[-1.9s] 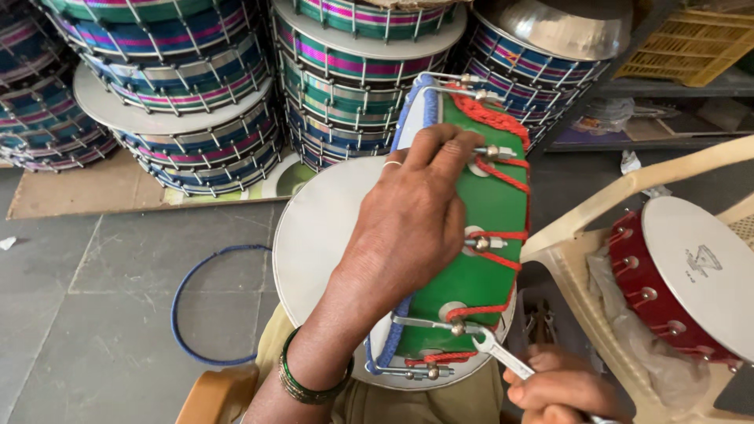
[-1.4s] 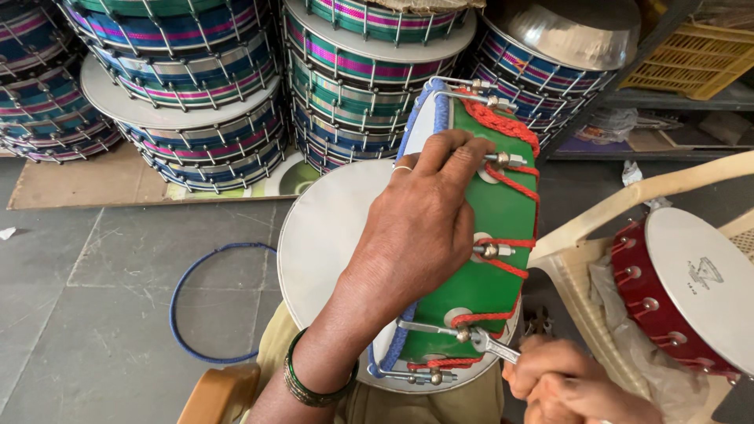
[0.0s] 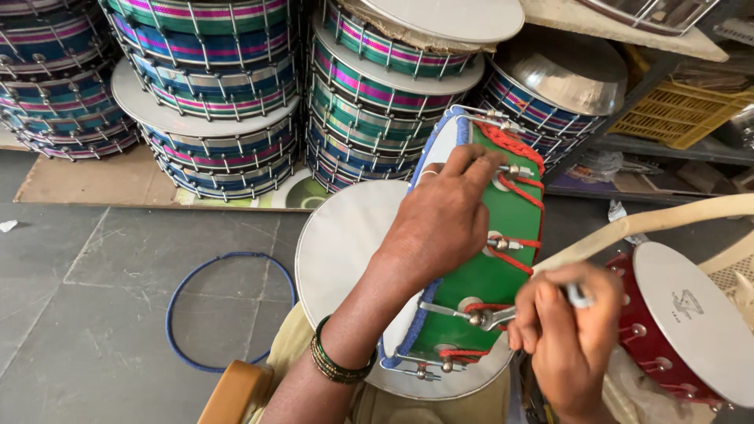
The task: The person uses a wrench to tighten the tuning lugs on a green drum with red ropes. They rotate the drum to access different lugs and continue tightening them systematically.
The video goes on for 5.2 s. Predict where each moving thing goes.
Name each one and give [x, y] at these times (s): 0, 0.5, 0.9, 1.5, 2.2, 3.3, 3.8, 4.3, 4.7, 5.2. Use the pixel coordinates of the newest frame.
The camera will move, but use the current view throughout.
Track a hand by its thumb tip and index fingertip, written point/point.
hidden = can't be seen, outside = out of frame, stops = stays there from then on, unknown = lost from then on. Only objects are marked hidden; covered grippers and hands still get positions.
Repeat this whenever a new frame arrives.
green drum with red ropes: [469, 244] [465, 240] [465, 235] [474, 231] [477, 233] [476, 236] [488, 237] [492, 242] stops
silver open-ended wrench: [533, 306] [531, 352] [527, 295] [538, 342] [574, 337] [551, 373] [540, 331] [583, 344] [556, 260] [574, 334]
left hand: [473, 206]/[500, 155] [465, 195]/[490, 150] [462, 199]/[486, 151] [467, 191]/[489, 142] [468, 203]/[491, 152] [467, 200]/[490, 150] [477, 222]/[509, 169] [478, 245]/[510, 188] [483, 258]/[516, 195] [479, 259]/[508, 197]
right hand: [545, 290]/[558, 275] [545, 353]/[570, 358] [538, 274]/[545, 261] [538, 359]/[556, 354] [592, 335]/[610, 316] [551, 387]/[531, 369] [553, 313]/[566, 296] [594, 377]/[604, 361] [573, 231]/[572, 208] [584, 340]/[613, 335]

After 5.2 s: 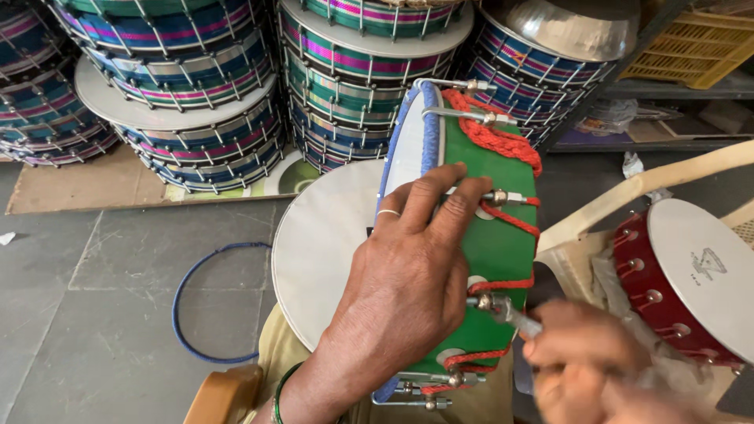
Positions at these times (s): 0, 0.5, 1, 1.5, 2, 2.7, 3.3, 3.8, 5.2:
green drum with red ropes: [459, 241] [461, 245] [465, 244] [466, 248] [464, 249] [469, 249] [469, 242] [470, 248] [474, 251]
silver open-ended wrench: [565, 345] [616, 314] [540, 258] [570, 366] [564, 279] [543, 257] [566, 320] [603, 371] [582, 283]
right hand: [578, 349]/[611, 349] [640, 305]/[684, 277] [546, 226]/[557, 192] [568, 398]/[587, 394] [584, 260]/[596, 229] [552, 223]/[555, 192] [570, 281]/[601, 268] [600, 382]/[573, 352] [587, 267]/[609, 226]

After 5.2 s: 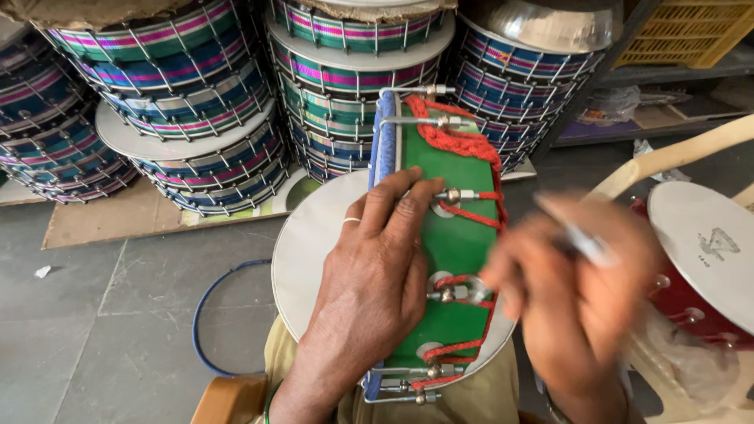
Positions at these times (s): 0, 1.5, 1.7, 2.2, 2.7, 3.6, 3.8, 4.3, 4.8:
green drum with red ropes: [436, 243] [435, 238] [430, 239] [433, 246] [426, 254] [432, 260] [431, 259] [424, 253] [421, 246]
silver open-ended wrench: [536, 266] [578, 294] [543, 360] [506, 266] [608, 320] [571, 305] [547, 241] [604, 356] [525, 334]
left hand: [411, 249]/[433, 180] [406, 257]/[428, 186] [398, 256]/[420, 184] [417, 269]/[434, 189] [401, 295]/[420, 217] [416, 333]/[450, 265] [430, 335]/[456, 272] [410, 321]/[433, 246] [406, 276]/[423, 196]
right hand: [540, 250]/[557, 209] [568, 295]/[572, 271] [532, 378]/[512, 356] [505, 241]/[509, 205] [630, 327]/[604, 301] [583, 265]/[625, 230] [554, 208]/[576, 157] [616, 361]/[583, 341] [497, 319]/[490, 312]

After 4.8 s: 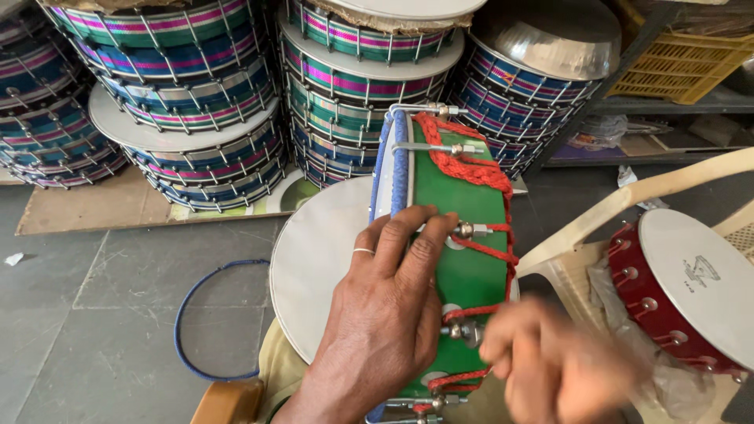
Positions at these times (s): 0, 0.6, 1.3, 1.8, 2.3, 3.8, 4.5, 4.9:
green drum with red ropes: [442, 261] [447, 263] [448, 266] [450, 275] [423, 290] [445, 225] [454, 237] [456, 225]
silver open-ended wrench: [536, 351] [533, 386] [560, 410] [516, 302] [549, 255] hidden hidden [630, 342]
left hand: [425, 290]/[448, 214] [428, 300]/[452, 224] [426, 306]/[453, 229] [435, 310]/[462, 232] [389, 359]/[397, 295] [346, 322]/[353, 285] [432, 255]/[438, 230] [449, 235]/[464, 202]
right hand: [509, 336]/[503, 328] [537, 344]/[525, 345] [542, 352]/[530, 353] [517, 274]/[512, 232] [568, 229]/[576, 209] [466, 220]/[471, 219] [525, 228]/[529, 225] [669, 343]/[643, 348]

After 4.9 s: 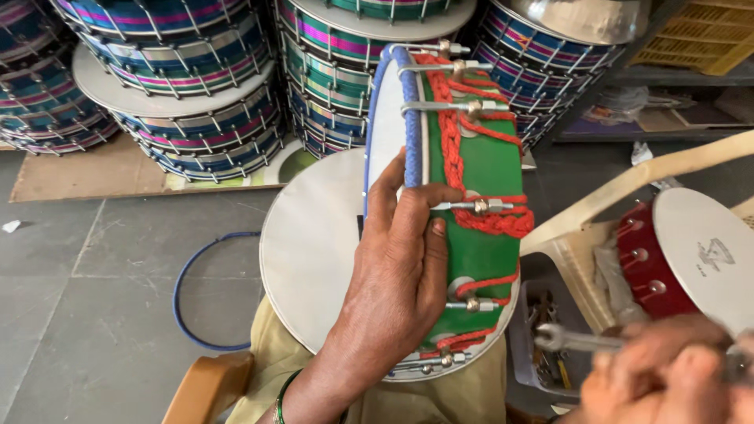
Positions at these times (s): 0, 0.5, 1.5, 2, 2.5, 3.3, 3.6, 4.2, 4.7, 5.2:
silver open-ended wrench: [636, 347] [588, 369] [626, 374] [550, 285] [573, 358] [574, 364] [546, 311] [573, 317] [577, 356] [547, 288]
left hand: [437, 224]/[456, 185] [449, 255]/[469, 204] [451, 258]/[473, 211] [453, 268]/[476, 215] [446, 249]/[468, 198] [440, 251]/[461, 201] [446, 290]/[473, 243] [458, 257]/[482, 205] [445, 230]/[467, 185] [447, 261]/[468, 212]
right hand: [683, 353]/[651, 354] [588, 344]/[586, 367] [644, 344]/[627, 336] [557, 245]/[560, 226] [588, 321]/[614, 314] [607, 350]/[621, 361] [570, 275]/[587, 252] [587, 293]/[627, 288] [627, 365]/[631, 362] [559, 250]/[572, 226]

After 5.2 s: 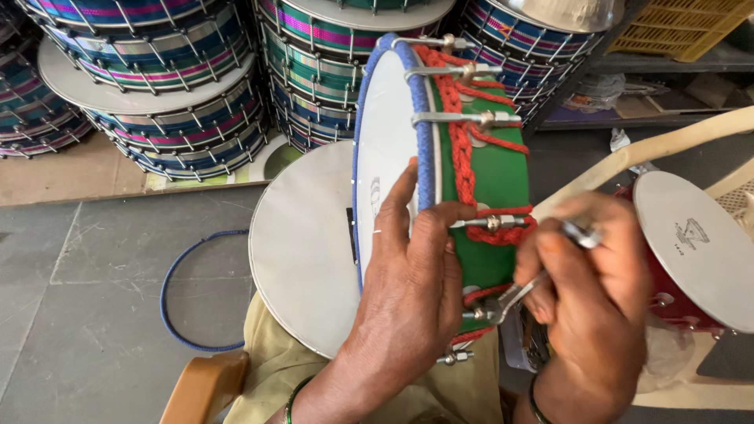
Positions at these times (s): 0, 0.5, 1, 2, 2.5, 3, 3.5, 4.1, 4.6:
silver open-ended wrench: [542, 273] [574, 317] [606, 315] [567, 332] [576, 312] [531, 319] [567, 313] [557, 343] [549, 269]
left hand: [443, 249]/[463, 199] [451, 234]/[474, 180] [439, 235]/[462, 187] [446, 229]/[471, 177] [449, 252]/[471, 211] [442, 229]/[465, 182] [441, 243]/[466, 189] stops
right hand: [553, 235]/[565, 210] [596, 298]/[637, 300] [637, 301]/[653, 291] [595, 320]/[633, 329] [586, 277]/[613, 261] [521, 316]/[553, 309] [582, 286]/[603, 282] [587, 322]/[619, 321] [562, 238]/[576, 219]

